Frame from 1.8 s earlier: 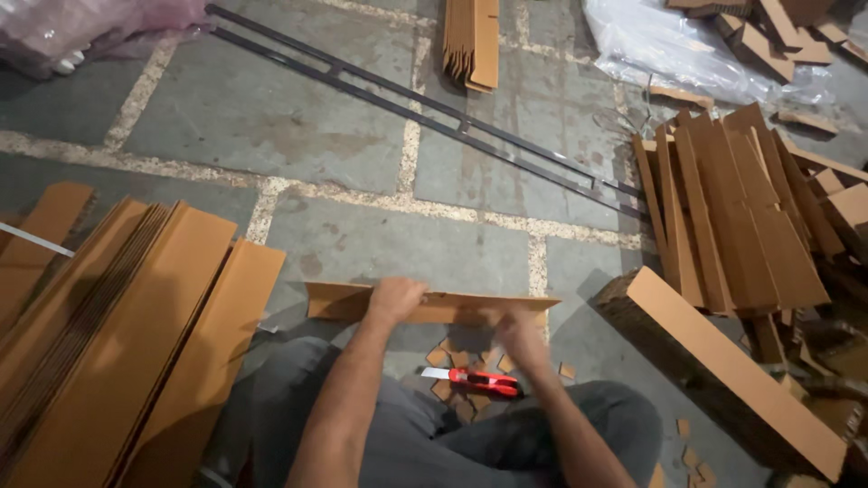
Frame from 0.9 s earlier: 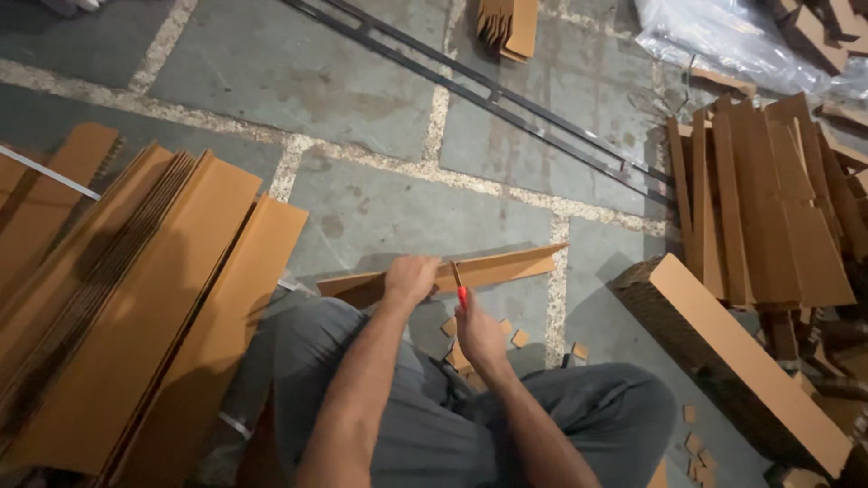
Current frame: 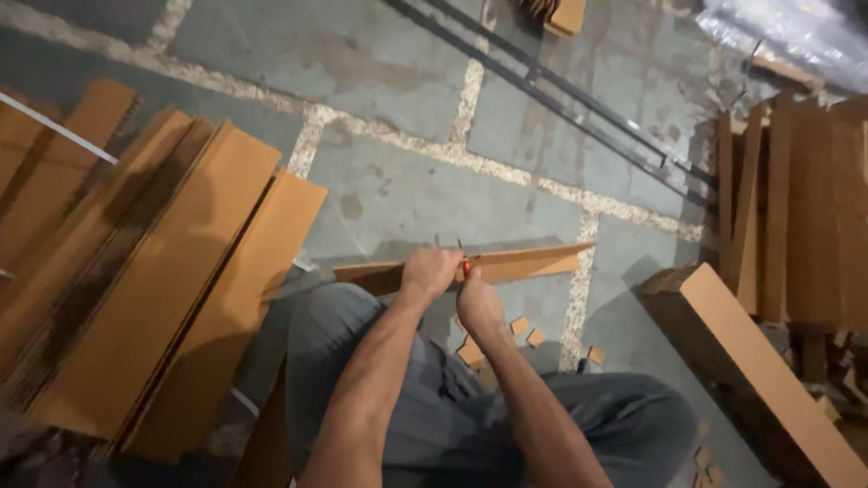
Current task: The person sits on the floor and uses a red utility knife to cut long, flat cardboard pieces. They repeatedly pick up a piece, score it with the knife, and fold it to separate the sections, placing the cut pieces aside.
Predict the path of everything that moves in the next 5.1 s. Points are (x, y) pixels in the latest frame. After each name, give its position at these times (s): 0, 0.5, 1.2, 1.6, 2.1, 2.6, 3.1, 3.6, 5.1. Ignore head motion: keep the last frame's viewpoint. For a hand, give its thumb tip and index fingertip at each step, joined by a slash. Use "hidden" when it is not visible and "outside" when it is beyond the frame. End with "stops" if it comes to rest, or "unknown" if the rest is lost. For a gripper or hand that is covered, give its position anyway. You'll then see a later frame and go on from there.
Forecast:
red utility knife: (467, 268) (477, 300) (482, 285) (478, 265) (492, 315) (518, 376) stops
notched cardboard template strip: (461, 270) (464, 264) (462, 267) (459, 262) (458, 268) (459, 273) (472, 292) (453, 296) (453, 296)
folded cardboard strip: (461, 258) (463, 251) (461, 254) (458, 251) (458, 255) (461, 264) (495, 232) (519, 270) (459, 230)
left hand: (454, 261)/(452, 262) (456, 250)/(457, 248) (459, 256)/(461, 254) (462, 255)/(466, 255) (462, 252)/(464, 250) (450, 286)/(456, 255) (480, 314)/(471, 282) (468, 306)/(476, 296) (451, 265)/(450, 256)
right hand: (467, 279)/(472, 282) (477, 312)/(487, 308) (478, 301)/(490, 297) (478, 284)/(486, 283) (491, 323)/(500, 317) (477, 280)/(475, 264) (511, 258)/(507, 246) (518, 326)/(512, 314) (501, 351)/(504, 337)

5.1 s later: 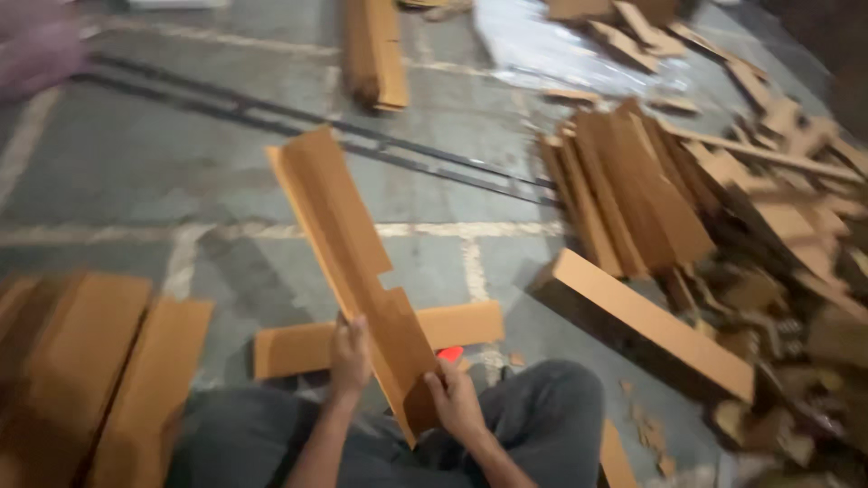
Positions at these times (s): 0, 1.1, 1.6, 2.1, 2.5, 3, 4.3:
notched cardboard template strip: (380, 339) (406, 343) (418, 342) (408, 230) (351, 286) (363, 310) (394, 326)
folded cardboard strip: (152, 396) (152, 396) (181, 461) (127, 221) (340, 297) (361, 301) (392, 313)
left hand: (361, 317)/(362, 311) (192, 385)/(171, 375) (189, 450)/(155, 441) (158, 319)/(129, 304) (335, 317)/(354, 289) (300, 317)/(293, 312) (269, 319)/(254, 324)
right hand: (433, 378)/(432, 365) (457, 353)/(448, 311) (445, 352)/(440, 313) (473, 290)/(474, 278) (413, 313)/(418, 291) (418, 312)/(414, 294) (500, 290)/(502, 291)

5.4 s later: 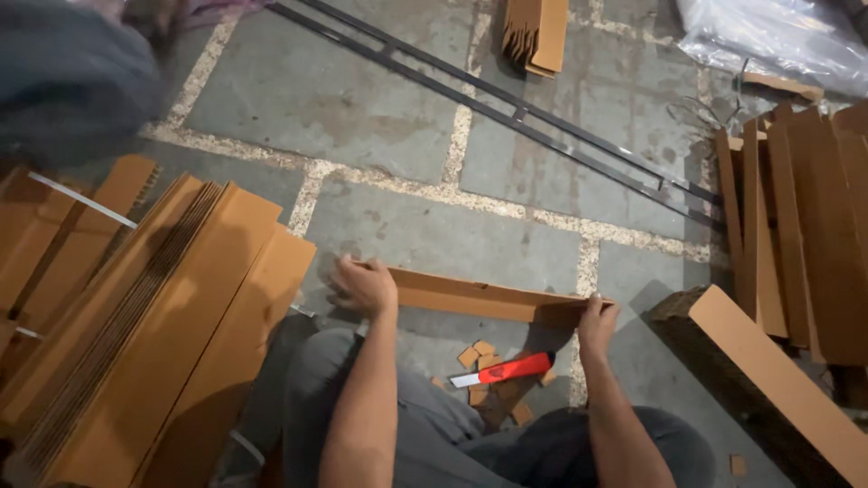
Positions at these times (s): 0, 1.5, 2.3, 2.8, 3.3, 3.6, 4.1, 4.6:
red utility knife: (505, 370) (496, 363) (494, 335) (463, 324) (461, 314) (454, 295) (477, 320) (471, 315)
notched cardboard template strip: (475, 298) (459, 302) (457, 306) (461, 301) stops
folded cardboard strip: (475, 286) (460, 290) (457, 294) (461, 288) (464, 289) (458, 285) stops
left hand: (368, 262)/(350, 256) (448, 291)/(448, 292) (452, 294)/(452, 294) (454, 290)/(454, 292) (455, 293)/(454, 295) (452, 293)/(451, 294) (450, 288)/(460, 272) (461, 285)/(461, 281)
right hand: (595, 293)/(598, 298) (508, 380)/(505, 356) (500, 348)/(510, 322) (474, 339)/(485, 324) (472, 331)/(482, 327) (465, 312)/(473, 310) (483, 333)/(496, 329) (480, 330)/(492, 325)

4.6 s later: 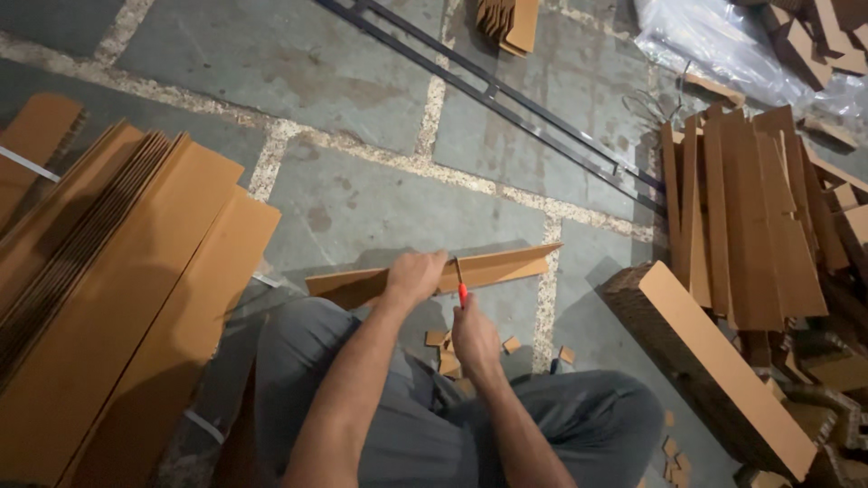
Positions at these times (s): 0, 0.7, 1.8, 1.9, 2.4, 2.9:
red utility knife: (462, 291) (451, 270) (496, 376) stops
notched cardboard template strip: (434, 277) (430, 274) (442, 305) stops
folded cardboard strip: (434, 263) (430, 262) (444, 291) (441, 289) (440, 241) (496, 276)
left hand: (436, 265)/(435, 262) (434, 272)/(433, 270) (433, 316)/(440, 284) (434, 320)/(440, 289) (469, 307)/(461, 276) (456, 299)/(466, 293)
right hand: (457, 309)/(467, 304) (451, 288)/(458, 287) (457, 296)/(453, 290) (453, 296)/(450, 291) (499, 287)/(498, 273) (495, 324)/(492, 321)

